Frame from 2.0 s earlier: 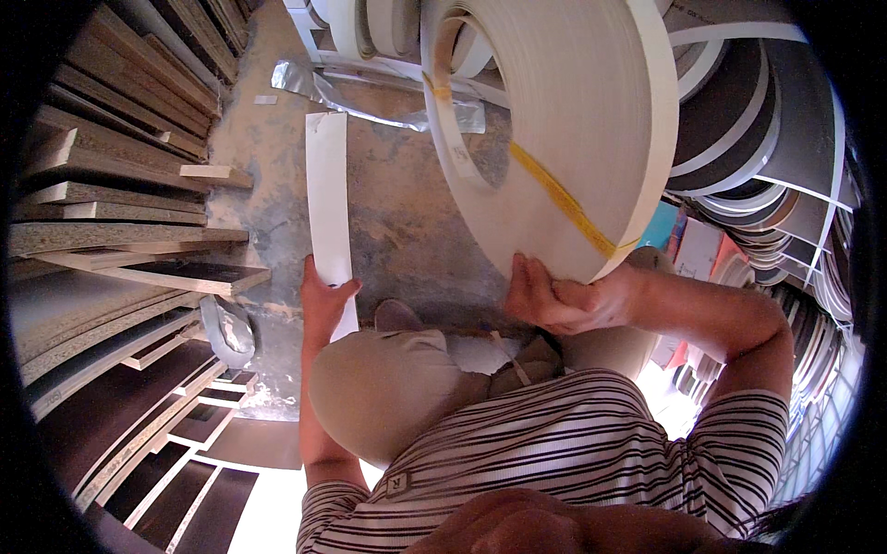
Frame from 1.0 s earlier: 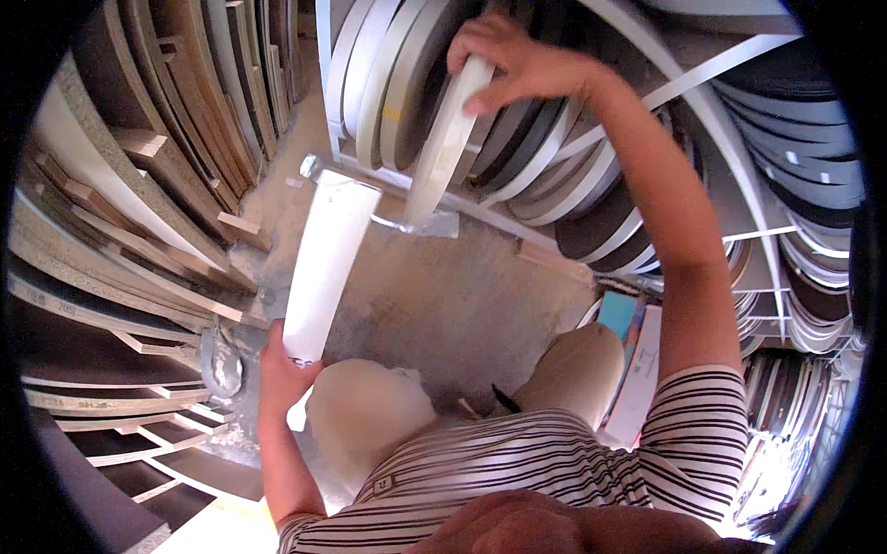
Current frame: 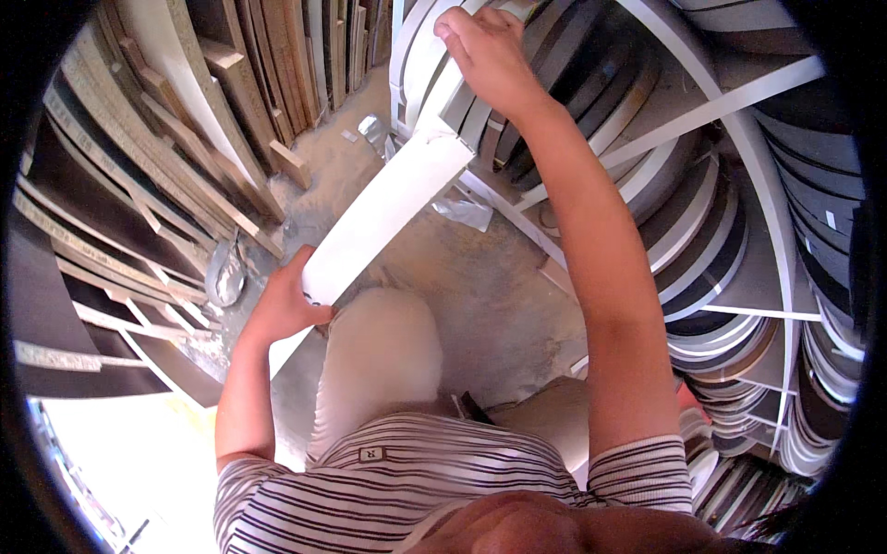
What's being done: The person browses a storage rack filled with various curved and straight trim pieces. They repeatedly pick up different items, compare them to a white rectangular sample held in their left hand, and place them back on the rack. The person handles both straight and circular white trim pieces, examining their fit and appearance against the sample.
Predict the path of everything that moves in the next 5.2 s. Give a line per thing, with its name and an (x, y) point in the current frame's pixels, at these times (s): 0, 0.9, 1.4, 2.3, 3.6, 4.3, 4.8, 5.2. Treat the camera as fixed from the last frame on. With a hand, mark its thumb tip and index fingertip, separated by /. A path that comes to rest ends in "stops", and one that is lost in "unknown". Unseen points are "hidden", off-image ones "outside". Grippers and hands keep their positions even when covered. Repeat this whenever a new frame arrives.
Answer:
white rectangular sample board: (371, 233) (313, 239) (307, 229) (251, 393) hidden hidden hidden hidden
white edge-banding roll with yellow tape: (457, 83) (456, 89) (461, 90) (502, 244) hidden hidden hidden hidden
left hand: (330, 307)/(321, 262) (322, 326)/(291, 282) (305, 320)/(282, 274) (267, 524)/(228, 462) unknown
right hand: (446, 35)/(446, 32) (413, 99)/(499, 55) (404, 135)/(485, 95) (558, 243)/(471, 217) unknown

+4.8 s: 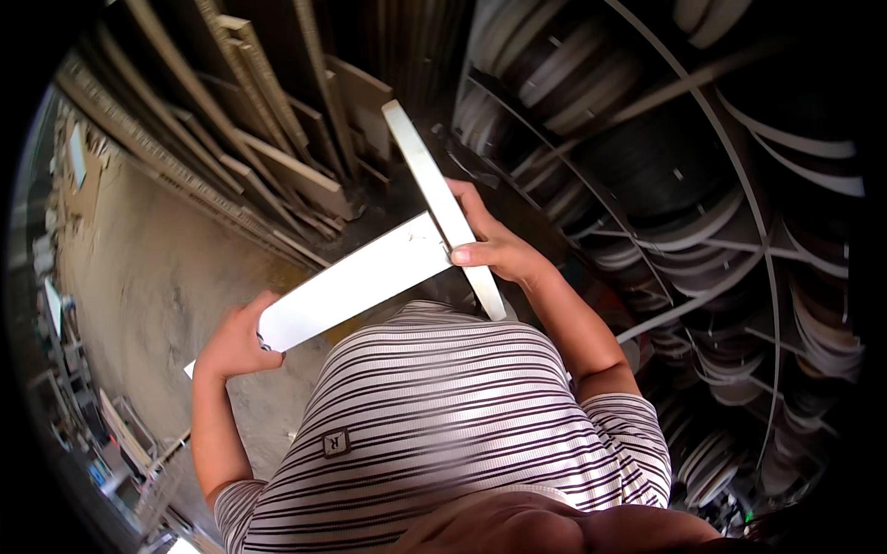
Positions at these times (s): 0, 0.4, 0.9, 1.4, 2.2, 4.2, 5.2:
white rectangular sample board: (337, 294) (313, 384) (318, 481) (319, 499) (324, 439) (370, 161) (446, 274)
white edge-banding roll with yellow tape: (443, 208) (347, 264) (295, 399) (286, 433) (388, 312) (599, 283) (623, 244)
left hand: (281, 351)/(283, 311) (293, 468)/(268, 427) (335, 547)/(303, 528) outside/(314, 542) (356, 495)/(326, 477) (428, 246)/(403, 164) (410, 330)/(360, 289)
right hand: (456, 255)/(438, 179) (405, 341)/(336, 221) (365, 430)/(268, 373) (344, 459)/(252, 406) (375, 348)/(335, 289) (680, 470)/(683, 344) (666, 362)/(666, 313)

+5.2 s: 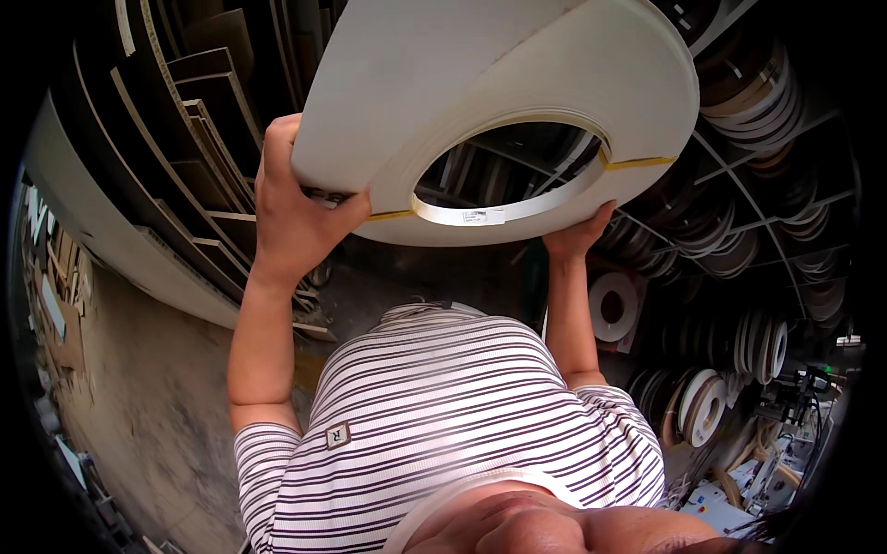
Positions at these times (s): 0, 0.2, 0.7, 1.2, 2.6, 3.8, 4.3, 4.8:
white rectangular sample board: (363, 111) (342, 99) (337, 185) (360, 268) (354, 314) (403, 250) (437, 253) (429, 254)
white edge-banding roll with yellow tape: (520, 138) (505, 141) (451, 156) (453, 201) (456, 234) (555, 345) (582, 394) (610, 352)
left hand: (362, 182)/(319, 129) (350, 166)/(314, 120) (349, 195)/(347, 170) (369, 261)/(377, 252) (370, 290)/(378, 299) (382, 287)/(372, 251) (416, 291)/(406, 257) (416, 292)/(406, 260)
right hand: (616, 203)/(590, 170) (628, 201)/(592, 163) (526, 157)/(459, 131) (494, 175)/(440, 171) (480, 196)/(461, 200) (580, 352)/(564, 343) (596, 396)/(582, 387) (620, 355)/(610, 353)

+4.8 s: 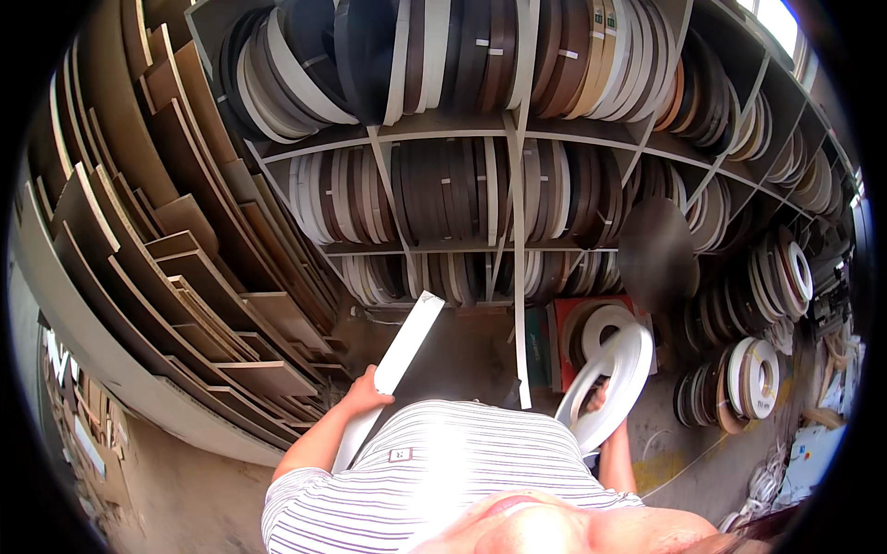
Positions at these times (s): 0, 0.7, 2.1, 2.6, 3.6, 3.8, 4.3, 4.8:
white rectangular sample board: (396, 363) (340, 348) (342, 320) (327, 260) (391, 194) (381, 207) (373, 250) (366, 243)
white edge-banding roll with yellow tape: (606, 388) (467, 58) (394, 60) (353, 52) (360, 40) stops
white edge-banding roll with strap and label: (443, 53) (443, 53) (443, 53) (443, 53) (443, 53) (443, 53) (443, 53) (414, 17)
left hand: (393, 398)/(379, 373) (337, 392)/(323, 370) (349, 374)/(324, 351) (341, 325)/(316, 297) (390, 262)/(364, 234) (375, 273)/(352, 244) (360, 307)/(341, 280) (352, 298)/(336, 271)
right hand: (622, 385)/(609, 388) outside/(494, 8) outside (345, 97)/(370, 48) (427, 57)/(428, 57) (448, 18)/(447, 17) outside outside

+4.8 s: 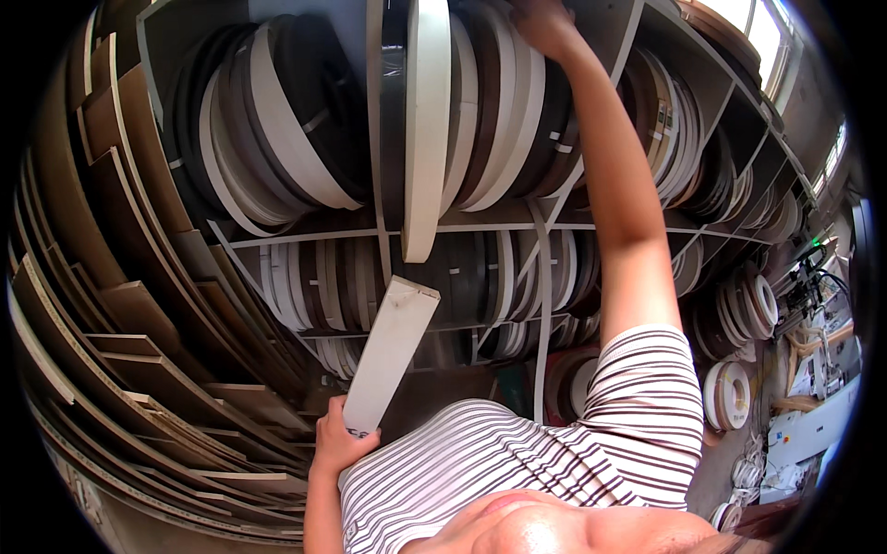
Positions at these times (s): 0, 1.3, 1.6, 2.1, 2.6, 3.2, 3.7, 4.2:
white rectangular sample board: (384, 363) (356, 160) (434, 182) (425, 149) (398, 189) (488, 228) (433, 203) (431, 183)
white edge-banding roll with strap and label: (527, 111) (549, 178) (563, 199) (561, 191) (557, 199) (572, 246) (553, 252) (558, 244)
left hand: (380, 429)/(353, 398) (439, 243)/(375, 226) (467, 216)/(405, 187) (457, 222)/(401, 194) (442, 292)/(395, 254) (489, 311)/(466, 224) (485, 302)/(468, 217) (482, 302)/(476, 215)
right hand: (503, 6)/outside (551, 220)/(603, 201) (552, 276)/(599, 254) (545, 267)/(588, 246) (538, 277)/(560, 235) (527, 331)/(559, 294) (536, 327)/(569, 282) (538, 326)/(574, 276)

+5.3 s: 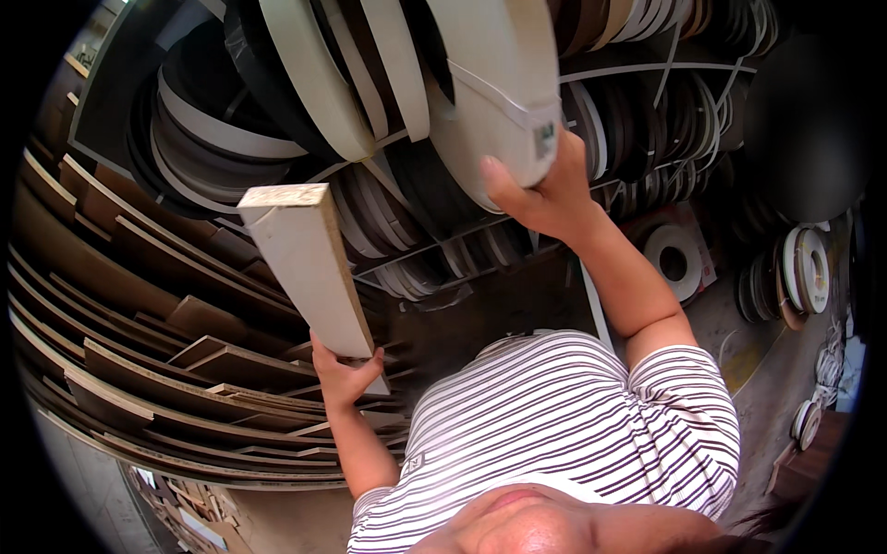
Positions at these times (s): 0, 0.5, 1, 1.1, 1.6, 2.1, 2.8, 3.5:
white rectangular sample board: (316, 284) (364, 257) (325, 232) (320, 228) (287, 228) (267, 247) (280, 133) (265, 221)
white edge-banding roll with strap and label: (496, 97) (471, 28) (498, 35) (499, 35) (451, 19) (397, 5) outside outside
plain white edge-banding roll: (398, 66) (398, 66) (398, 66) (398, 66) (398, 66) (398, 66) (387, 25) (395, 35)
left hand: (379, 349)/(335, 322) (356, 353)/(323, 320) (276, 338)/(255, 294) (266, 334)/(248, 288) (259, 338)/(233, 292) (326, 325)/(282, 292) (383, 217)/(326, 194) (359, 299)/(302, 273)
right hand: (482, 162)/(498, 96) (461, 105)/(443, 15) (471, 130)/(439, 14) (467, 127)/(440, 16) (467, 116)/(456, 46) outside outside/(414, 1) (403, 77)/(428, 62)

